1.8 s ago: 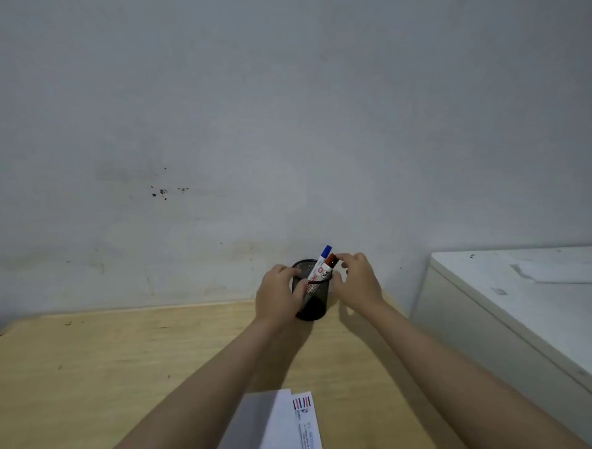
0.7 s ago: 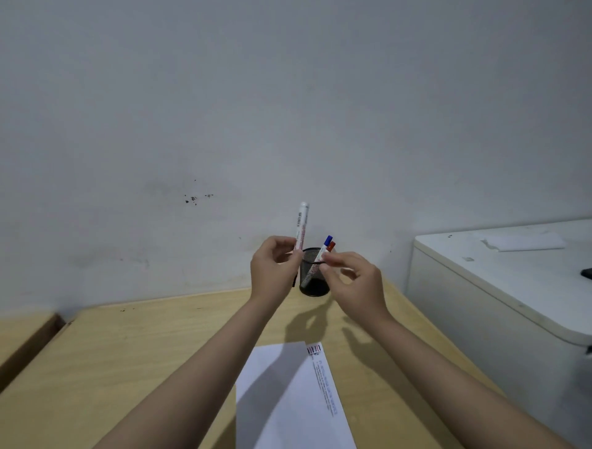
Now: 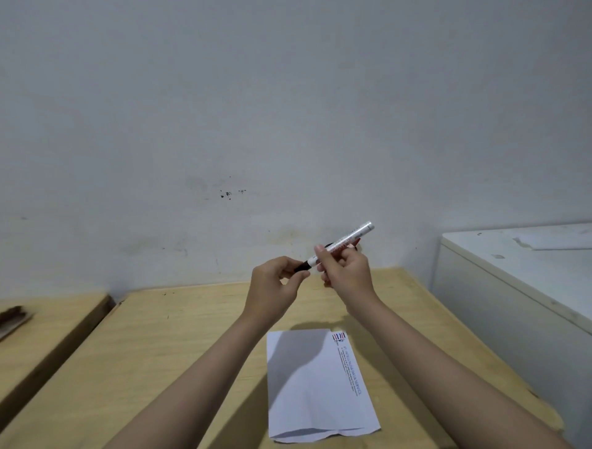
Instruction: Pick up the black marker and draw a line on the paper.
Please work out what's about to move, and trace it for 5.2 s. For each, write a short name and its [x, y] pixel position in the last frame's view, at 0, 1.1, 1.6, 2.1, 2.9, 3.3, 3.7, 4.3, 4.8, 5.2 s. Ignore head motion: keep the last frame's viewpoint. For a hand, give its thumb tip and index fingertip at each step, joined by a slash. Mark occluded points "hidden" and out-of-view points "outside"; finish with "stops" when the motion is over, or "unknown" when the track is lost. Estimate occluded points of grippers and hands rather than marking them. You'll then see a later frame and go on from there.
black marker: [337, 245] [344, 273] [332, 298] [302, 317] [294, 319] [294, 319] [306, 314] [325, 299] [332, 292] [332, 286]
black marker cap: [302, 268] hidden [277, 313] [277, 313] [277, 313] [277, 313] [277, 313] [279, 306] [289, 292] [289, 290]
left hand: [307, 272]/[307, 267] [276, 316]/[283, 315] [279, 325]/[269, 314] [276, 366]/[273, 344] [275, 369]/[265, 347] [275, 368]/[265, 347] [276, 370]/[265, 350] [279, 311]/[278, 306] [289, 296]/[291, 288] [288, 294]/[293, 288]
right hand: [319, 245]/[320, 261] [320, 281]/[320, 289] [299, 298]/[307, 298] [273, 318]/[281, 321] [270, 322]/[283, 325] [273, 327]/[283, 327] [283, 304]/[293, 315] [313, 282]/[311, 295] [318, 274]/[319, 291] [313, 269]/[317, 285]

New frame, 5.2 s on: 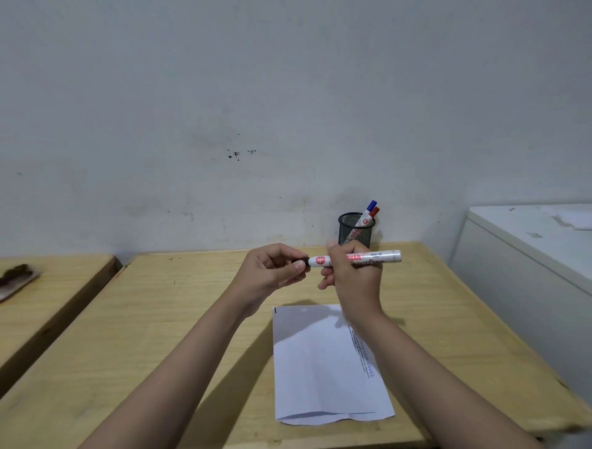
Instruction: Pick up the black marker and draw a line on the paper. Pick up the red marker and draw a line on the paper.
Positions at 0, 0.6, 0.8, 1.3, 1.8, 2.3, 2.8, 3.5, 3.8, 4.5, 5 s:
black marker: [352, 259] [335, 234] [373, 209] [366, 221] hidden hidden hidden hidden hidden [356, 230] [356, 230]
red marker: [363, 228] [363, 228] [363, 228] [363, 228] [360, 220] [359, 209] [340, 192] [358, 203] [392, 195] [344, 251] [308, 284]
black marker cap: [302, 262] [318, 228] [370, 182] hidden hidden hidden hidden hidden hidden [374, 210] [374, 210]
red marker cap: [375, 212] [375, 212] [375, 212] [375, 212] [369, 206] [369, 195] [346, 231] [316, 230] [300, 247] [273, 289] [272, 291]
left hand: [301, 266]/[307, 259] [323, 226]/[321, 227] [338, 210]/[329, 207] [353, 217]/[345, 221] [356, 218]/[345, 222] [355, 213]/[348, 221] [345, 208]/[335, 204] [320, 234]/[323, 235] [300, 248]/[304, 249] [277, 294]/[277, 285] [287, 329]/[271, 310]
right hand: [330, 240]/[334, 258] [325, 240]/[325, 226] [365, 197]/[371, 173] [378, 198]/[387, 205] [367, 205]/[373, 206] [364, 197]/[367, 195] [368, 217]/[369, 215] [326, 202]/[325, 225] [360, 189]/[352, 209] [312, 255]/[316, 262] [282, 292]/[293, 293]

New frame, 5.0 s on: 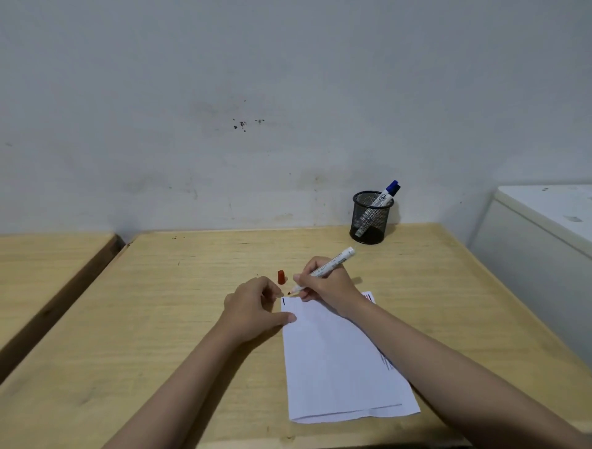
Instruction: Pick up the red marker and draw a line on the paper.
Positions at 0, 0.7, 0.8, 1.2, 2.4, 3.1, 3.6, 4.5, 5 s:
red marker: [322, 270] [323, 269] [324, 269] [320, 272] [323, 276] [334, 271] [341, 263] [402, 247] [411, 235]
red marker cap: [281, 277] [281, 277] [281, 277] [281, 277] [281, 277] [281, 277] [283, 269] [320, 249] [332, 235]
left hand: [299, 318]/[281, 297] [297, 314]/[287, 296] [299, 315]/[287, 297] [300, 315]/[288, 297] [299, 321]/[288, 303] [298, 319]/[282, 300] [290, 274]/[290, 269] [317, 251]/[319, 247] [329, 233]/[334, 232]
right hand: [293, 277]/[305, 279] [294, 277]/[307, 279] [295, 275]/[310, 277] [294, 277]/[311, 278] [295, 281]/[312, 284] [306, 263]/[321, 274] [317, 255]/[327, 265] [351, 225]/[363, 242] [350, 211]/[370, 229]

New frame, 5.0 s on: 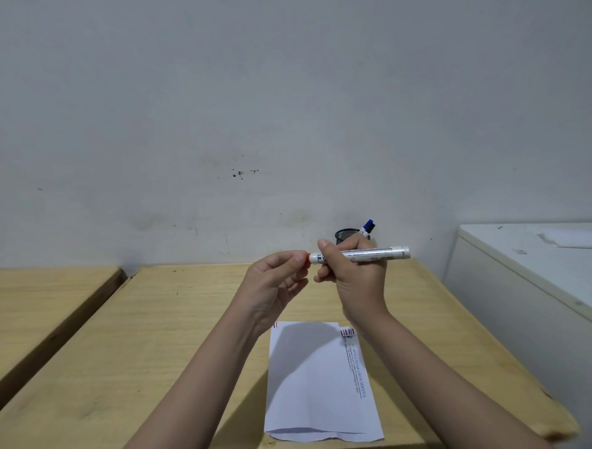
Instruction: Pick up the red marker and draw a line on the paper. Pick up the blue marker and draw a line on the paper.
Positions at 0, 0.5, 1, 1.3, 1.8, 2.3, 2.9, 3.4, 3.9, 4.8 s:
red marker: [357, 256] [323, 245] [372, 208] [372, 217] [356, 242] stops
blue marker: [363, 233] [363, 233] [363, 233] [363, 233] [358, 235] [356, 205] [342, 227] [357, 221] [369, 246] [318, 292]
red marker cap: [306, 259] [305, 243] [379, 188] [383, 205] hidden hidden hidden [371, 230] stops
blue marker cap: [368, 225] [368, 225] [368, 225] [368, 225] [369, 223] [367, 208] [310, 251] [322, 250] [291, 284] [290, 304]
left hand: [305, 258]/[309, 258] [306, 235]/[306, 244] [357, 202]/[348, 208] [351, 230]/[342, 227] [352, 235]/[341, 235] [345, 210]/[346, 210] [335, 244]/[318, 231] [317, 252]/[320, 260] [290, 283]/[293, 278] [297, 346]/[279, 318]
right hand: [321, 241]/[336, 255] [320, 241]/[339, 261] [373, 203]/[380, 180] [377, 214]/[384, 204] [365, 221]/[369, 220] [363, 209]/[366, 207] [340, 210]/[344, 235] [326, 225]/[327, 243] [340, 248]/[338, 262] [290, 304]/[296, 307]

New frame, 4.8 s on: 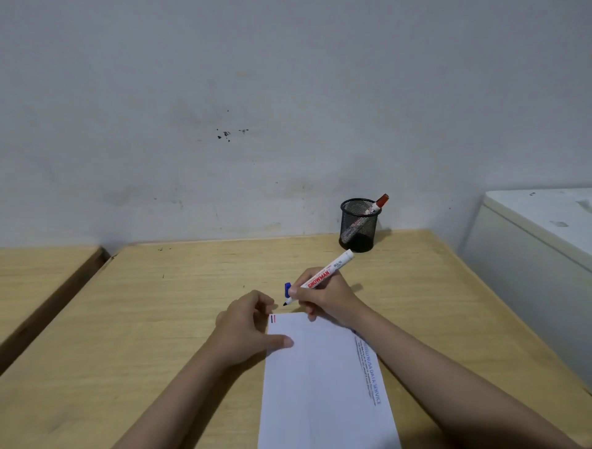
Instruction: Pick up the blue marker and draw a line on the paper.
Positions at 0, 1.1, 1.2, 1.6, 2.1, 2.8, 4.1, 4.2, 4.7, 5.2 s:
blue marker: [320, 277] [310, 294] [309, 293] [312, 292] [334, 280] [352, 262] [349, 216] [350, 218] [393, 175] [386, 181]
blue marker cap: [288, 290] [288, 290] [288, 290] [288, 290] [288, 290] [286, 257] [332, 212] [338, 213] [417, 150] [410, 160]
left hand: [296, 341]/[276, 307] [287, 345]/[273, 318] [286, 344]/[273, 318] [287, 344]/[273, 318] [287, 310]/[269, 277] [284, 259]/[288, 253] [333, 210]/[331, 210] [340, 212]/[340, 213] [352, 207]/[345, 195] [355, 208]/[348, 210]
right hand: [288, 291]/[294, 294] [283, 302]/[285, 308] [283, 302]/[285, 309] [283, 301]/[287, 308] [306, 271]/[305, 278] [320, 255]/[316, 260] [345, 215]/[362, 222] [346, 225]/[354, 216] [409, 159]/[424, 145] [403, 166]/[414, 152]

